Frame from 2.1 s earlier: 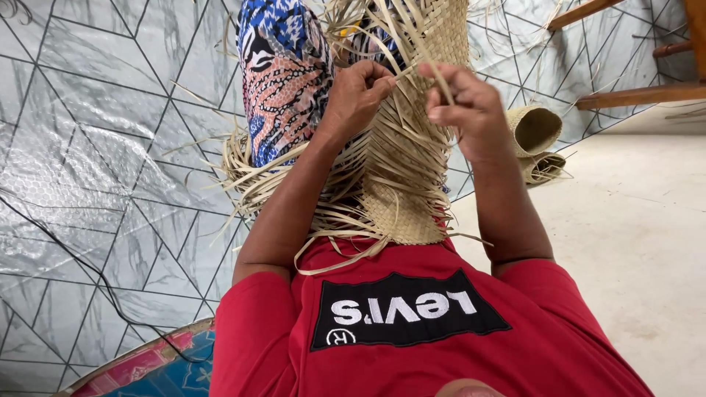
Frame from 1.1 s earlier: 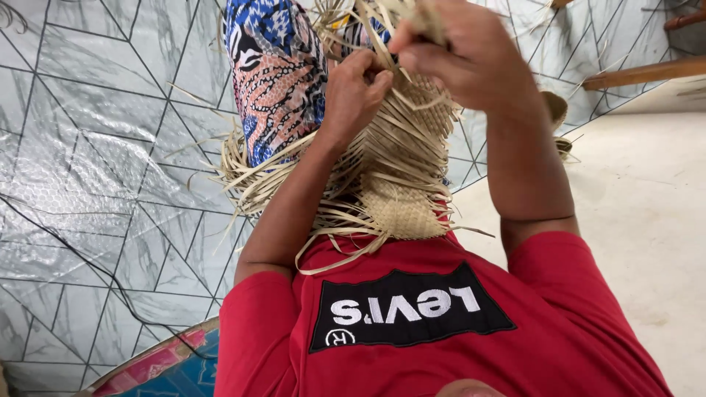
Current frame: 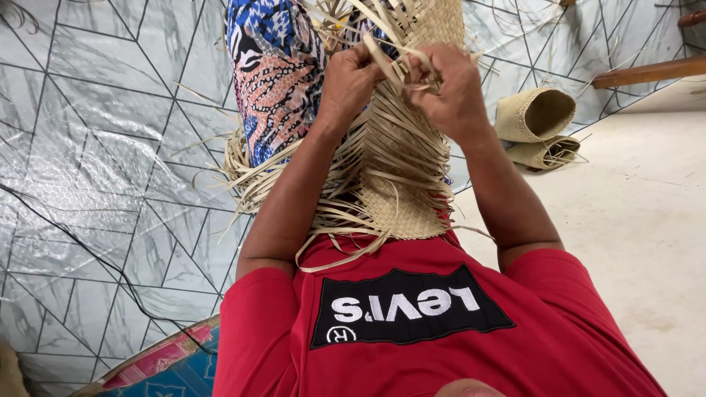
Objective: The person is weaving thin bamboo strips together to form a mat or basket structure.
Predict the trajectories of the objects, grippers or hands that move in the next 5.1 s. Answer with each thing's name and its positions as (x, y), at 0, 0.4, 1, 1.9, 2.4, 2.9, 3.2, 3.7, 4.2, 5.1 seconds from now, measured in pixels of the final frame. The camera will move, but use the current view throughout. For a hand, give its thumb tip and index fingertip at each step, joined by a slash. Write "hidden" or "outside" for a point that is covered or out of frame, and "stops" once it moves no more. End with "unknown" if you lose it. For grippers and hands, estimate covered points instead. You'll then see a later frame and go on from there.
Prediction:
left hand: (384, 63)/(384, 69) (388, 61)/(384, 69) (395, 69)/(393, 69) (392, 67)/(384, 81) (395, 70)/(387, 73) (396, 67)/(390, 72) (373, 12)/(375, 26) (343, 11)/(342, 26) (359, 77)/(350, 83) (373, 85)/(369, 85)
right hand: (406, 78)/(410, 68) (448, 73)/(437, 61) (409, 63)/(421, 76) (389, 44)/(395, 38) (422, 88)/(429, 75) (391, 124)/(397, 106) (407, 103)/(416, 75) (462, 131)/(447, 124) (480, 66)/(481, 60) (409, 66)/(408, 63)

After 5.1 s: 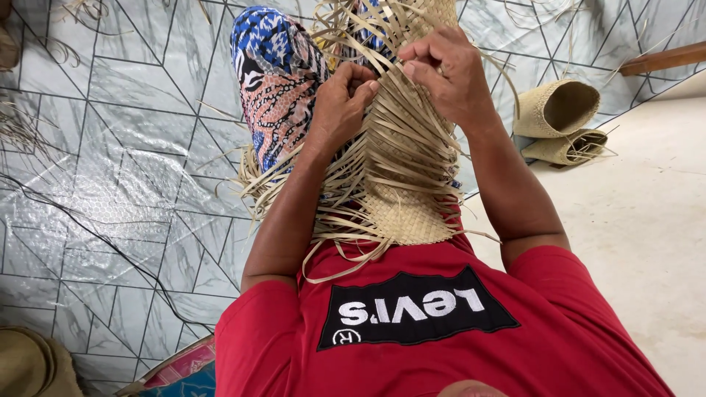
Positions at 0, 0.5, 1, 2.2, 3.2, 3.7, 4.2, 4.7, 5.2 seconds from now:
left hand: (373, 87)/(370, 87) (376, 89)/(376, 87) (377, 86)/(372, 90) (366, 100)/(354, 89) (313, 144)/(316, 119) unknown
right hand: (406, 66)/(404, 63) (408, 79)/(407, 77) (401, 86)/(408, 81) (408, 61)/(412, 53) (409, 59)/(394, 53) (413, 56)/(396, 51) (421, 47)/(400, 50) (414, 50)/(409, 64) (407, 53)/(399, 59)

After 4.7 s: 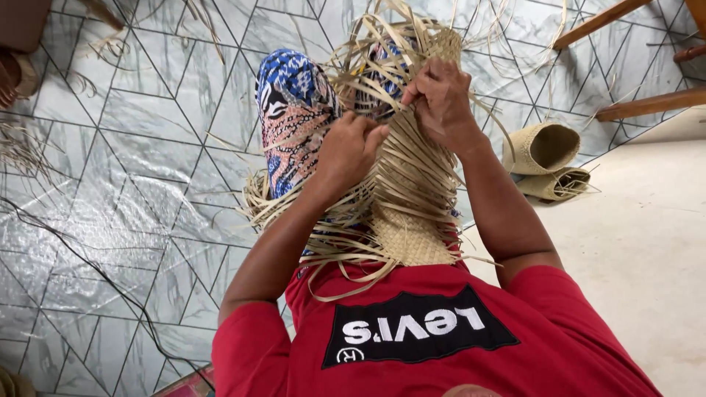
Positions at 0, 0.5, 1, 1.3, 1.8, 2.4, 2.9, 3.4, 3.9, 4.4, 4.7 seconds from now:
left hand: (385, 127)/(374, 135) (383, 107)/(374, 69) (392, 118)/(357, 89) (402, 145)/(401, 156) (406, 120)/(412, 107) (334, 115)/(343, 73) outside (26, 341)/(34, 338) (218, 187)/(221, 182) (397, 108)/(384, 122) (398, 111)/(390, 120)
right hand: (414, 95)/(410, 106) (407, 97)/(400, 102) (410, 98)/(412, 100) (404, 96)/(413, 96) (415, 96)/(418, 97) (411, 98)/(410, 100) (416, 91)/(414, 97) (414, 101)/(411, 98) (408, 94)/(420, 82) (419, 88)/(415, 88) (403, 82)/(397, 86)

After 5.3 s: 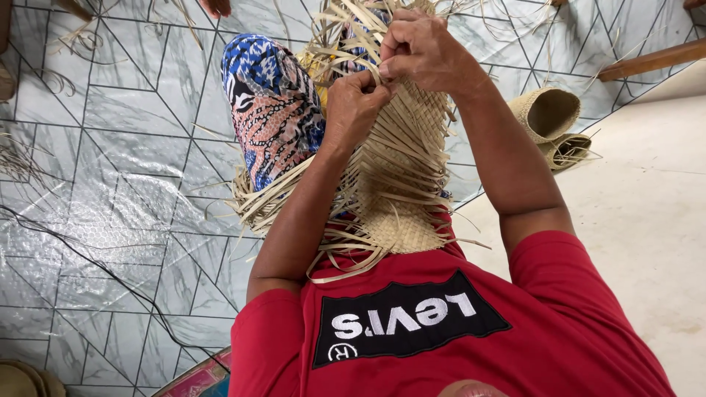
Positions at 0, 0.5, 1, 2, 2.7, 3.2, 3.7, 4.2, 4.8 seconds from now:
left hand: (393, 88)/(382, 101) (395, 77)/(378, 98) (391, 83)/(379, 99) (376, 101)/(375, 102) (390, 102)/(388, 105) (384, 103)/(384, 104) stops
right hand: (382, 71)/(391, 67) (415, 57)/(416, 60) (415, 65)/(421, 63) (477, 55)/(481, 46) (416, 93)/(436, 46) (417, 101)/(425, 62) (407, 111)/(404, 109) (398, 104)/(407, 109) (383, 82)/(394, 84)

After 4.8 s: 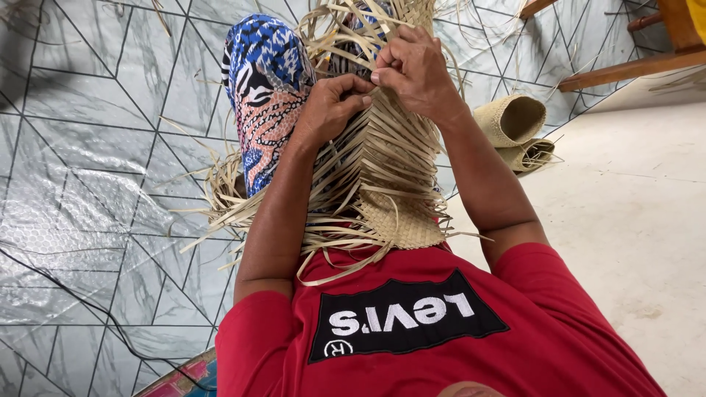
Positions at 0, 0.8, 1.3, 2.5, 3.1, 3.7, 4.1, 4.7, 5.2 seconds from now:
left hand: (371, 100)/(372, 97) (372, 97)/(370, 98) (369, 98)/(363, 102) (367, 79)/(365, 85) (370, 81)/(367, 86) (378, 85)/(377, 87) (374, 84)/(370, 88) stops
right hand: (374, 74)/(386, 77) (382, 95)/(398, 101) (396, 83)/(392, 71) (372, 81)/(386, 87) (424, 121)/(435, 110) (391, 96)/(400, 102) (396, 63)/(395, 69) (369, 67)/(377, 66) (391, 97)/(386, 88)

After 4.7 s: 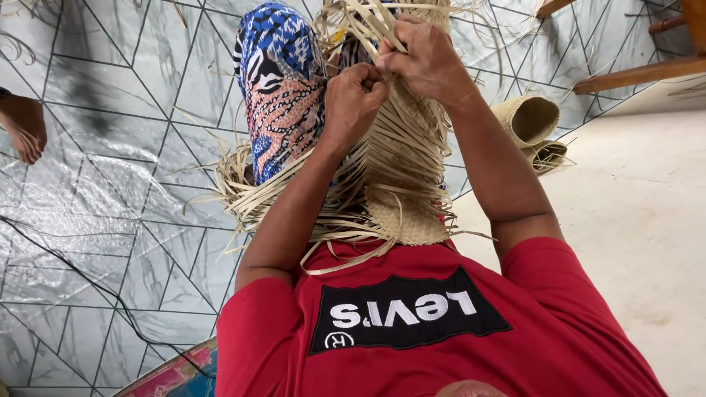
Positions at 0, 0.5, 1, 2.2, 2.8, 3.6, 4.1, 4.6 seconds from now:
left hand: (382, 86)/(378, 85) (381, 83)/(377, 87) (385, 79)/(385, 82) (384, 88)/(374, 94) (390, 80)/(382, 87) (398, 74)/(387, 78) (357, 7)/(362, 10) unknown
right hand: (380, 62)/(388, 61) (402, 92)/(397, 83) (457, 87)/(460, 76) (393, 69)/(394, 65) (406, 105)/(407, 92) (400, 150)/(394, 140) (387, 121)/(392, 86) (454, 101)/(459, 84)

